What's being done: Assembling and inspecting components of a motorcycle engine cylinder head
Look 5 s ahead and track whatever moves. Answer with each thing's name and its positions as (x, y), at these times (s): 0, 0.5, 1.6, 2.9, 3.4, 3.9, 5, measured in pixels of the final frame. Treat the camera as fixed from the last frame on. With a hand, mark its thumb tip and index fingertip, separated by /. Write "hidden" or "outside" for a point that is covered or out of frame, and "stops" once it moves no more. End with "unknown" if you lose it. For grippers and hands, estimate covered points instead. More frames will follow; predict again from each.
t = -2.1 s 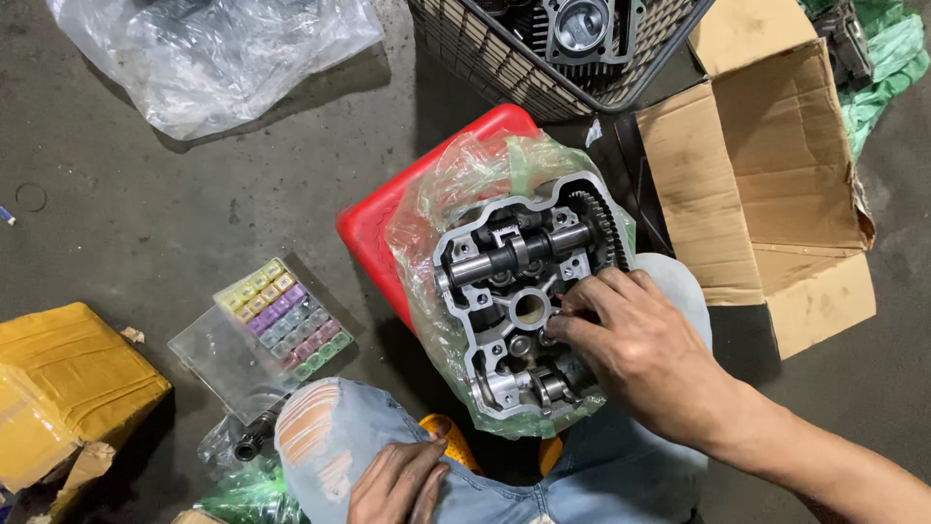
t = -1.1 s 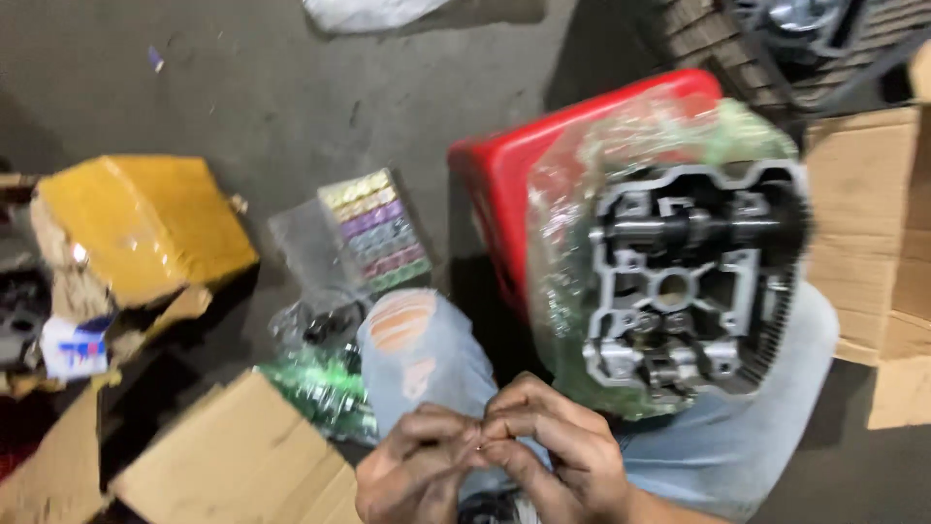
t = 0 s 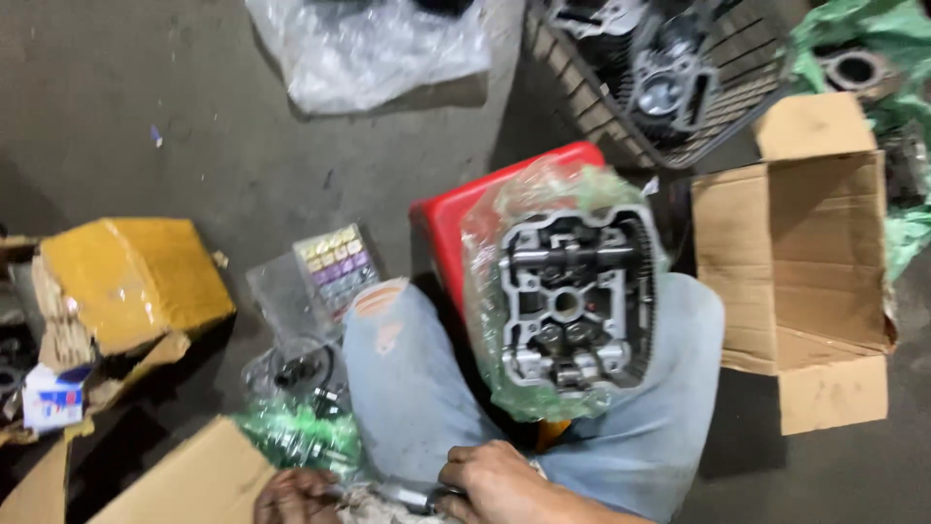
micrometer: (422, 501) hidden (613, 456) (588, 422) (587, 420) (575, 412) (478, 440)
left hand: (283, 491)/(294, 479) (348, 434)/(349, 426) (547, 473)/(550, 438) (562, 469)/(558, 445) (570, 474)/(571, 460) (559, 465)/(563, 457) (425, 466)/(436, 455)
right hand: (447, 503)/(454, 492) outside/(494, 513) (680, 479)/(591, 407) (614, 377)/(565, 385) (613, 387)/(561, 364) (579, 403)/(596, 387) (473, 462)/(473, 418)

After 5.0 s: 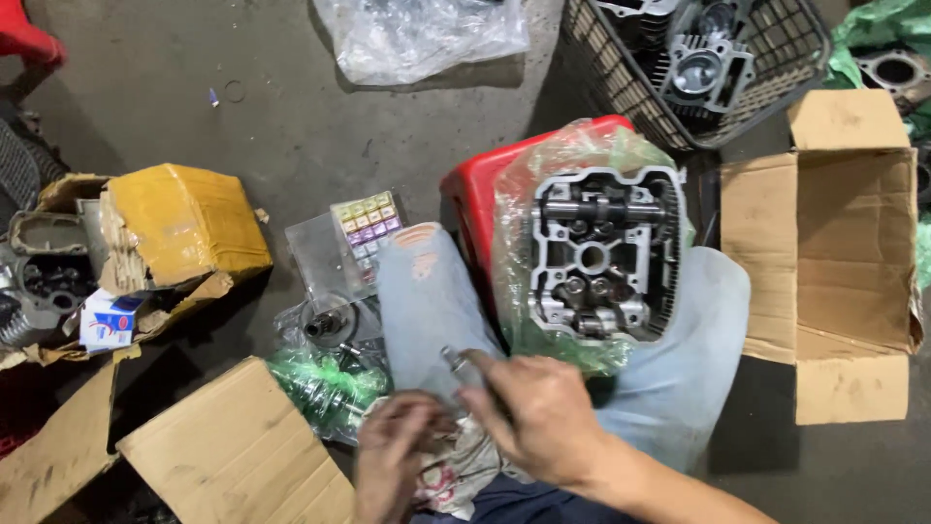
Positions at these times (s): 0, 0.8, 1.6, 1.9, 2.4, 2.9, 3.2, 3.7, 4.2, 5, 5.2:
micrometer: (473, 378) (423, 421) (447, 398) stops
small metal valve shim: hidden hidden (431, 417) (437, 438) hidden hidden hidden hidden hidden hidden hidden
left hand: (425, 412)/(435, 404) (367, 371)/(390, 345) (422, 435)/(420, 415) (441, 457)/(436, 445) (448, 456)/(443, 433) (462, 441)/(460, 430) (460, 428)/(456, 415) (464, 425)/(464, 409) (467, 424)/(467, 408) (477, 420)/(477, 404) (476, 422)/(476, 404)
right hand: (466, 394)/(468, 354) (423, 440)/(409, 406) (451, 439)/(440, 418) (442, 452)/(434, 437) (444, 448)/(438, 437) (604, 305)/(611, 296) (591, 295)/(585, 290) (592, 287)/(586, 287) stops

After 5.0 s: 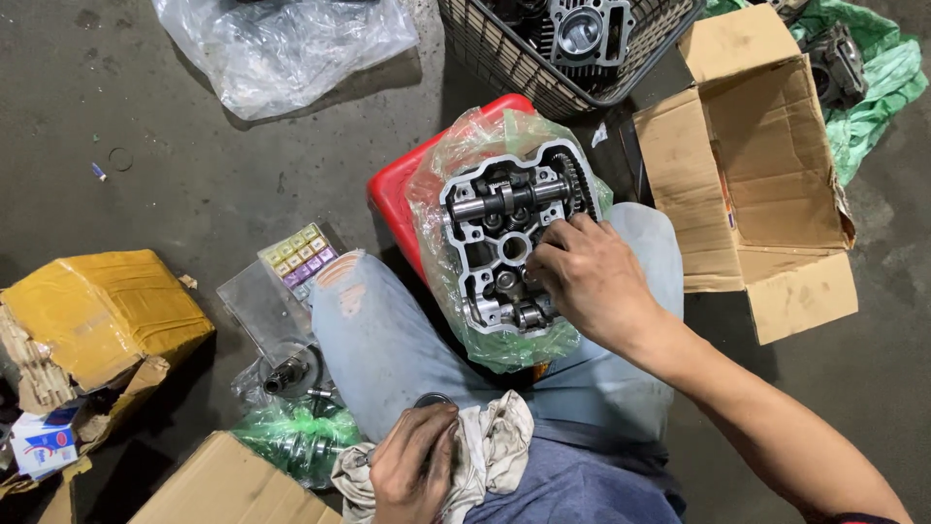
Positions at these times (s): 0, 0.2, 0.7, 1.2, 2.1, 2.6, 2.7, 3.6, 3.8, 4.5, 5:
left hand: (458, 434)/(454, 417) (457, 435)/(453, 418) (435, 496)/(420, 481) outside (457, 390)/(441, 368) (452, 391)/(435, 369) (453, 391)/(436, 369) (454, 396)/(449, 376) (428, 416)/(424, 402) (462, 424)/(456, 404) (516, 446)/(521, 424)
right hand: (540, 269)/(538, 269) (538, 270)/(539, 272) (631, 329)/(630, 366) (711, 349)/(715, 342) (487, 303)/(487, 288) (490, 301)/(488, 293) (488, 301)/(487, 294) (736, 274)/(740, 261) (774, 348)/(774, 349) (614, 371)/(613, 365) (709, 432)/(715, 399)

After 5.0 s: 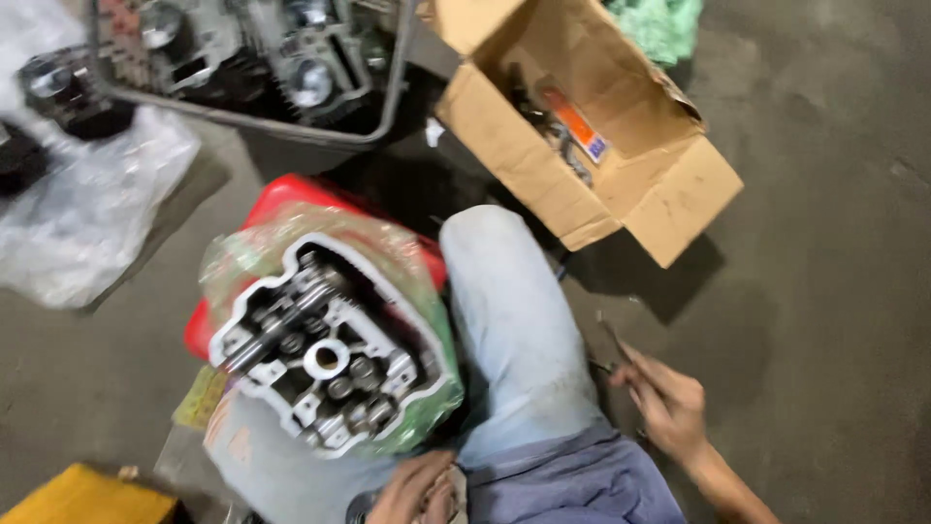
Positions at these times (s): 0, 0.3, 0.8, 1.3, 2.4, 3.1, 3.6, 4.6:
magnetic pickup rod: (628, 364) (580, 462) (516, 403) (456, 371) hidden hidden hidden hidden
left hand: (447, 485)/(444, 462) (475, 478)/(475, 461) (405, 512)/(415, 517) (370, 508)/(353, 501) (442, 509)/(440, 503) outside outside (258, 418)/(253, 416)
right hand: (635, 381)/(625, 348) (600, 479)/(579, 451) (533, 430)/(507, 402) (465, 380)/(412, 368) unknown

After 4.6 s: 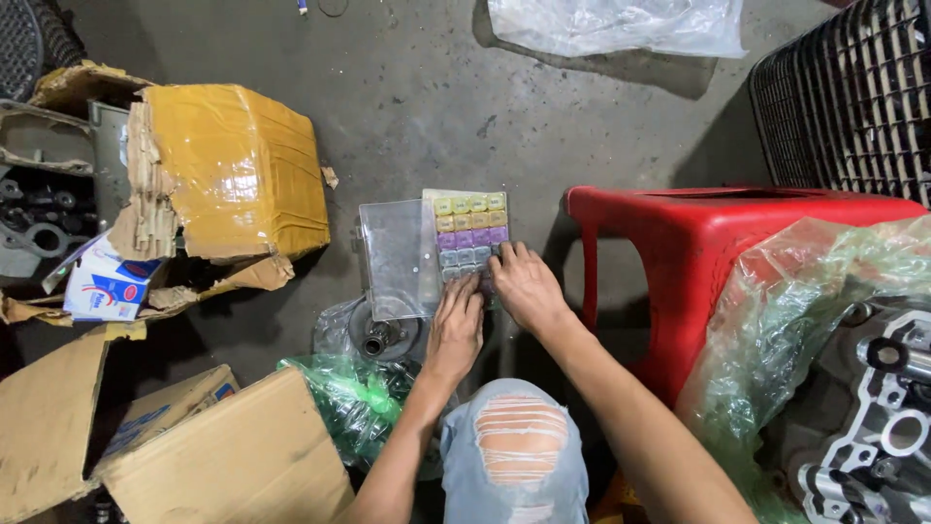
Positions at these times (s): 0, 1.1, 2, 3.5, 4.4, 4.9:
left hand: (481, 304)/(480, 300) (496, 281)/(501, 278) (477, 289)/(467, 274) (464, 311)/(460, 279) (461, 281)/(462, 277) (462, 280)/(462, 278)
right hand: (503, 270)/(498, 264) (506, 262)/(499, 258) (509, 283)/(517, 286) (465, 261)/(463, 253) (482, 300)/(487, 298) (474, 299)/(478, 284)

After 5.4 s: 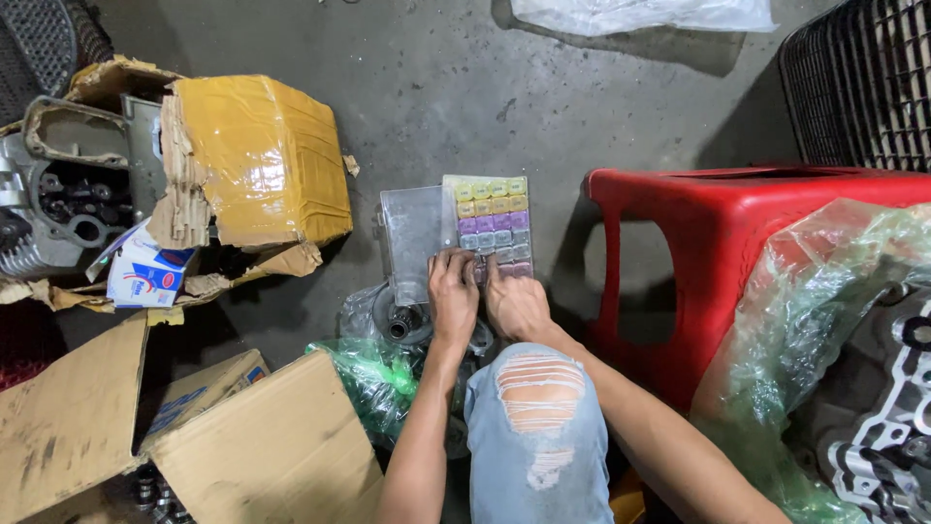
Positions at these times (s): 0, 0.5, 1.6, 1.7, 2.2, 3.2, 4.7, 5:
left hand: (475, 265)/(475, 263) (475, 264)/(476, 261) (472, 264)/(473, 260) (472, 264)/(473, 260) (472, 265)/(473, 262) (458, 332)/(455, 330) (340, 444)/(348, 430) (475, 495)/(473, 487)
right hand: (497, 293)/(495, 263) (496, 282)/(497, 262) (483, 281)/(476, 265) (480, 280)/(476, 266) (482, 274)/(481, 268) (505, 389)/(479, 348) outside outside

